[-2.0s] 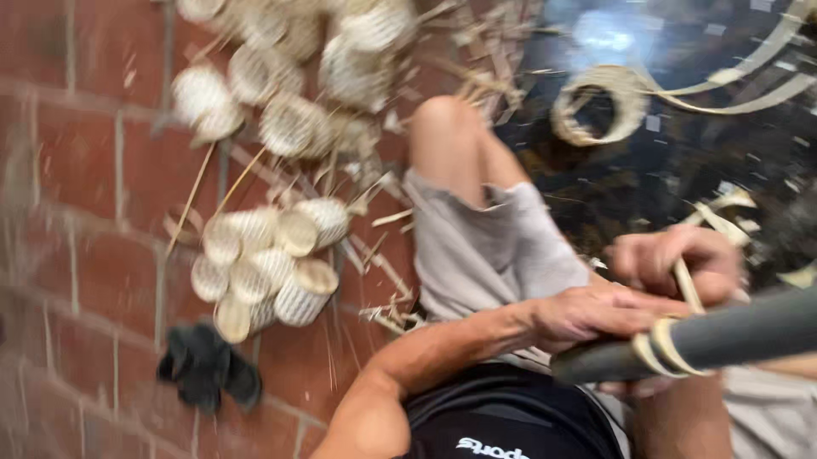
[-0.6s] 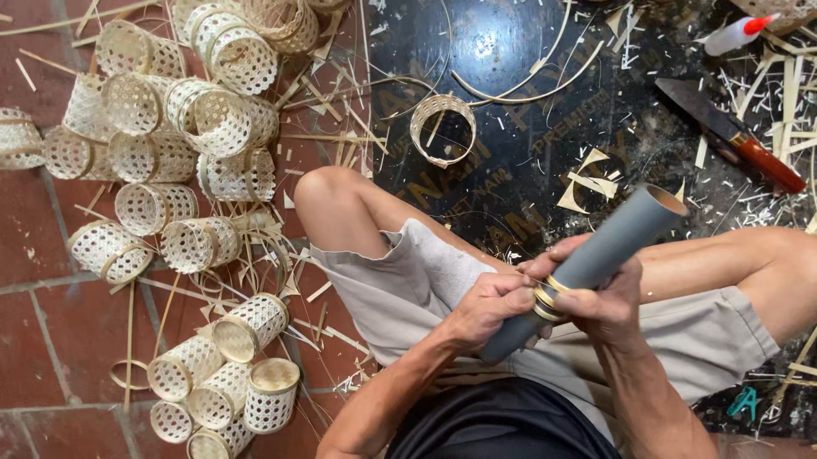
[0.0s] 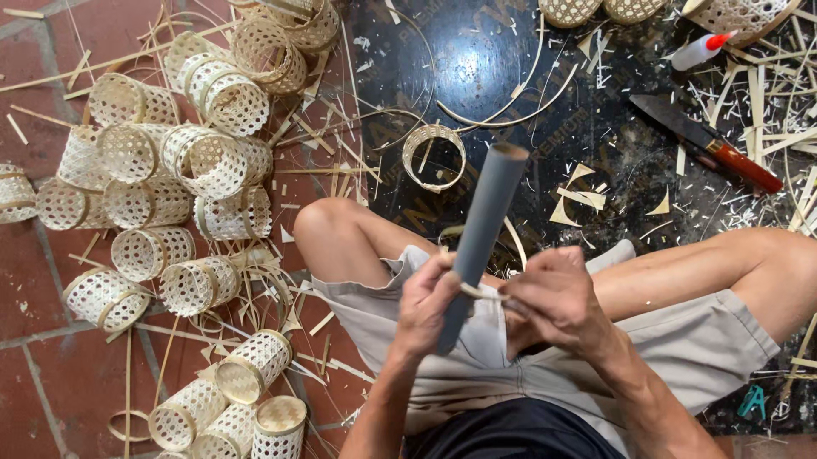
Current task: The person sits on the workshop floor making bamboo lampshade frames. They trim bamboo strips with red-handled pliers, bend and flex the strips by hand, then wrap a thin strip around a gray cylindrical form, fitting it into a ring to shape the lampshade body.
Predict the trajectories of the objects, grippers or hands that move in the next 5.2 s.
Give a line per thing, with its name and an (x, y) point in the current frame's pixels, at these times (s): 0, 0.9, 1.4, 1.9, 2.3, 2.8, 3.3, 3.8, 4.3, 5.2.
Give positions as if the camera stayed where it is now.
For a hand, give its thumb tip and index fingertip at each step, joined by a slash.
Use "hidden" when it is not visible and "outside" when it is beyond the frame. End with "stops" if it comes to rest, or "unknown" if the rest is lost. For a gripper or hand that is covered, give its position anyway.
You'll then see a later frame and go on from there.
gray cylindrical pipe: (480, 249) (304, 286) (312, 275) (330, 251) (419, 267) (425, 271) (436, 263) (533, 198) (515, 207) (474, 203)
bunch of curved bamboo strips: (504, 121) (528, 120) (572, 189) (716, 169) (700, 146) (651, 168) hidden hidden hidden hidden
left hand: (458, 273)/(471, 264) (314, 311)/(284, 310) (296, 291)/(277, 277) (429, 288)/(437, 249) (404, 282)/(424, 266) (416, 297)/(434, 271) (433, 284)/(446, 262) (515, 237)/(503, 208) (495, 246)/(485, 211) (472, 236)/(467, 209)
right hand: (506, 304)/(506, 290) (493, 125)/(495, 127) (535, 188)/(538, 186) (712, 160)/(707, 166) (702, 136)/(698, 143) (659, 172)/(662, 176) (613, 201)/(603, 209) (602, 189)/(599, 188) (604, 182)/(600, 197) (696, 318)/(694, 319)

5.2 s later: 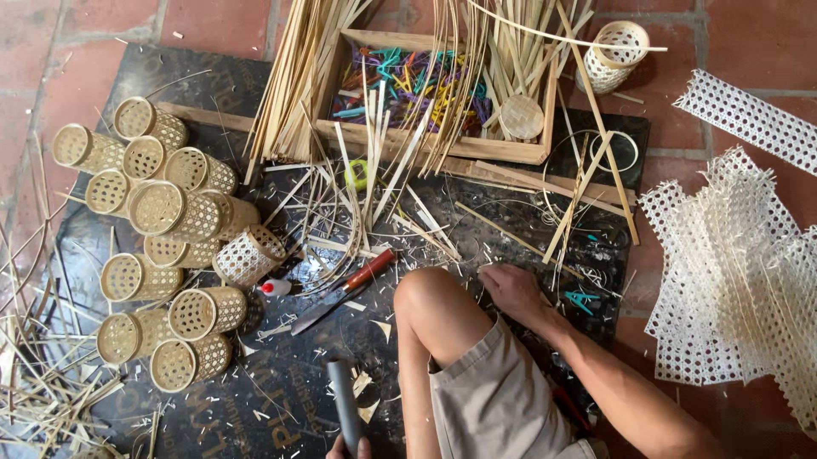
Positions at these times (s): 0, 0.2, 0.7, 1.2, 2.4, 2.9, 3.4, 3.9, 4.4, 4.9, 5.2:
gray cylindrical pipe: (345, 408) (373, 399) (396, 382) (388, 370) (362, 369) (368, 361) (301, 388) (295, 423) (293, 439) outside (348, 449)
thin bamboo strip: hidden hidden hidden hidden hidden (347, 87) (370, 333) (394, 430) (443, 427) outside outside
left hand: (371, 421)/(350, 413) (382, 421)/(354, 414) (410, 417)/(382, 403) (404, 413)/(377, 397) (377, 411)/(356, 397) (378, 400)/(365, 385) (325, 431)/(328, 401) outside/(344, 440) outside/(340, 452) outside outside
right hand: (481, 272)/(484, 270) (479, 269)/(480, 264) (481, 264)/(482, 257) (477, 251)/(481, 243) (353, 133)/(358, 127) (338, 58)/(342, 47) (385, 298)/(395, 297) (409, 444)/(414, 414) (492, 369)/(483, 372) outside outside

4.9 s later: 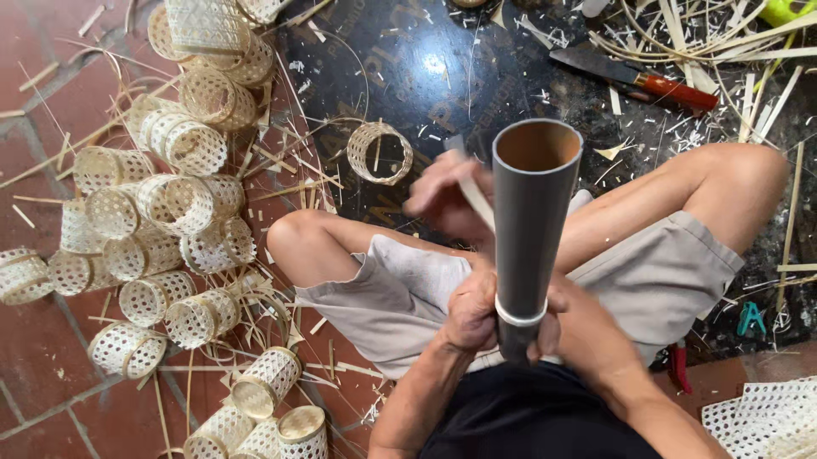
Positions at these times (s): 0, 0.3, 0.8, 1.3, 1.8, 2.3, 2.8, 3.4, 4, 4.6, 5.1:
gray cylindrical pipe: (529, 236) (501, 222) (459, 144) (538, 230) (506, 182) (517, 219) (505, 256) (486, 189) (462, 196) (462, 191) (462, 185)
thin bamboo strip: (511, 312) (448, 235) (500, 205) (529, 300) (489, 210) (497, 251) (501, 283) (584, 131) (645, 63) hidden hidden
left hand: (500, 299)/(552, 299) (467, 253)/(491, 255) (440, 198)/(422, 164) (517, 269)/(562, 248) (478, 233)/(475, 186) (485, 256)/(496, 237) (483, 262)/(518, 274) (460, 198)/(492, 208) (461, 204)/(476, 198) (461, 200)/(477, 194) (460, 196)/(478, 186)
right hand: (478, 179)/(473, 198) (443, 147)/(419, 174) (556, 230)/(553, 208) (568, 274)/(524, 254) (494, 229)/(506, 230) (512, 254)/(520, 244) (498, 258)/(491, 229) (559, 213)/(557, 204) (629, 80)/(641, 79) outside outside

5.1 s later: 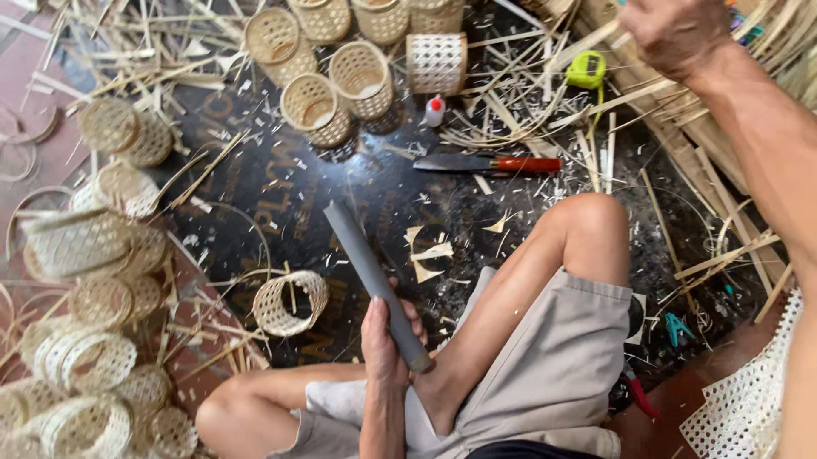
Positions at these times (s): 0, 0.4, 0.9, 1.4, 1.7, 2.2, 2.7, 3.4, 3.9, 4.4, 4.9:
gray cylindrical pipe: (377, 287) (362, 278) (379, 255) (380, 271) (383, 293) (457, 352) (407, 266) (434, 356) (422, 277) (456, 317) (446, 329)
thin bamboo strip: hidden (386, 197) (480, 213) (492, 381) (510, 351) (421, 373) (454, 353) (441, 443) (401, 341) (437, 366) (445, 363)
thin bamboo strip: hidden (399, 218) (371, 233) stops
thin bamboo strip: hidden (411, 233) (392, 236) stops
left hand: (376, 300)/(393, 281) (362, 293)/(378, 275) (380, 304)/(388, 272) (375, 326)/(406, 314) (374, 358)/(405, 344) (424, 397)/(483, 389) (406, 326)/(372, 295) (439, 408)/(491, 389) (402, 347)/(379, 308) (431, 373)/(439, 345) (427, 351)/(461, 354)
right hand: (620, 26)/(629, 34) (389, 203)/(392, 198) (464, 217)/(468, 216) (510, 400)/(521, 383) (606, 345)/(610, 330) (387, 333)/(380, 348) (441, 371)/(439, 353) (433, 408)/(374, 394) (431, 349)/(448, 364) (449, 370)/(432, 329) (436, 349)/(428, 298)

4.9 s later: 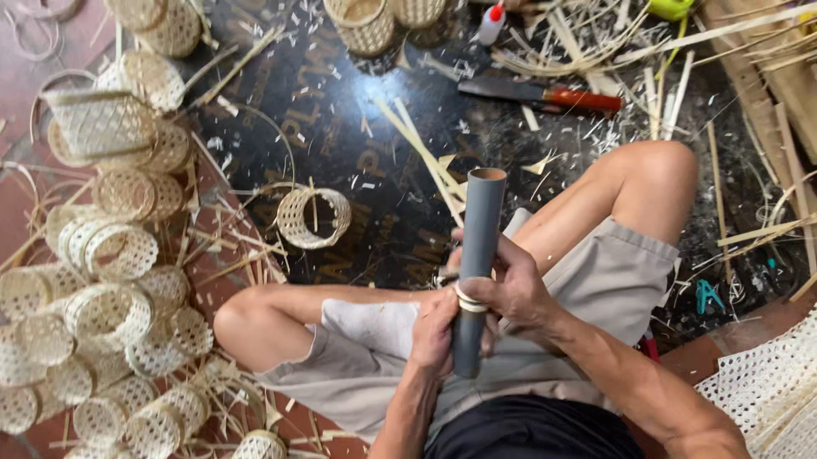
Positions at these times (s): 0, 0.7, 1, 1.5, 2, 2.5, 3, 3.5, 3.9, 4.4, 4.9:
gray cylindrical pipe: (476, 268) (400, 243) (387, 241) (389, 225) (441, 205) (425, 248) (527, 316) (469, 204) (477, 256) (487, 337) (451, 203)
thin bamboo strip: (471, 301) (600, 77) hidden hidden hidden hidden hidden hidden hidden hidden hidden
thin bamboo strip: (419, 150) (419, 150) (419, 150) (455, 134) (533, 258) (518, 319) (443, 314) (456, 295) (455, 319) (457, 404) (419, 250)
left hand: (453, 287)/(487, 296) (383, 258)/(413, 241) (373, 255)/(402, 231) (385, 239)/(409, 231) (419, 253)/(458, 250) (410, 301)/(448, 279) (478, 348)/(539, 366) (451, 259)/(423, 222) (440, 310)/(486, 299) (479, 364)/(526, 322) (439, 258)/(421, 219)
right hand: (466, 283)/(461, 233) (548, 157)/(543, 154) (486, 112)/(494, 110) (467, 140)/(461, 127) (524, 240)/(509, 233) (634, 313)/(618, 302) (445, 275)/(423, 300) (470, 307)/(480, 281) (543, 260)/(525, 261) (447, 290)/(429, 308) (445, 252)/(459, 253)

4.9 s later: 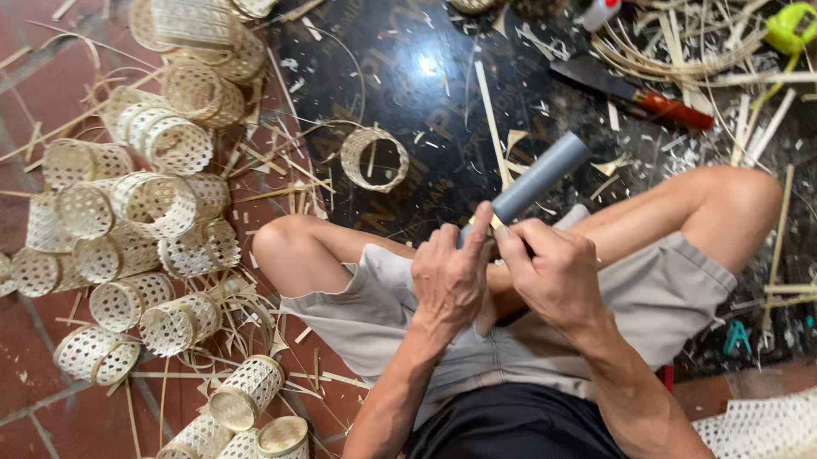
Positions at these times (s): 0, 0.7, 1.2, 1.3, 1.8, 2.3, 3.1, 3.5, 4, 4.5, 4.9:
gray cylindrical pipe: (523, 191) (536, 296) (464, 225) (469, 216) (439, 213) (437, 195) (494, 193) (499, 192) (503, 196) (561, 260) (509, 181)
thin bamboo strip: (498, 226) (520, 330) (481, 275) (480, 260) hidden hidden hidden hidden hidden hidden hidden
thin bamboo strip: (492, 125) (492, 125) (492, 125) (492, 125) (492, 125) (503, 151) (606, 238) (600, 275) (602, 302) (526, 327) (455, 251)
left hand: (491, 242)/(491, 198) (496, 313)/(532, 314) (445, 242)/(474, 238) (450, 232)/(481, 235) (427, 217)/(457, 206) (434, 213)/(451, 210) (471, 231)/(503, 221) (468, 226)/(497, 240) (470, 226)/(502, 248) (518, 291)/(570, 324) (468, 244)/(465, 204)
right hand: (502, 237)/(514, 242) (518, 318)/(510, 275) (512, 284)/(509, 254) (532, 265)/(528, 254) (555, 129)/(562, 137) (509, 164)/(517, 158) (624, 240)/(619, 227) (595, 267)/(604, 257) (595, 295)/(603, 282) (514, 248)/(494, 255) (527, 206)/(524, 195)

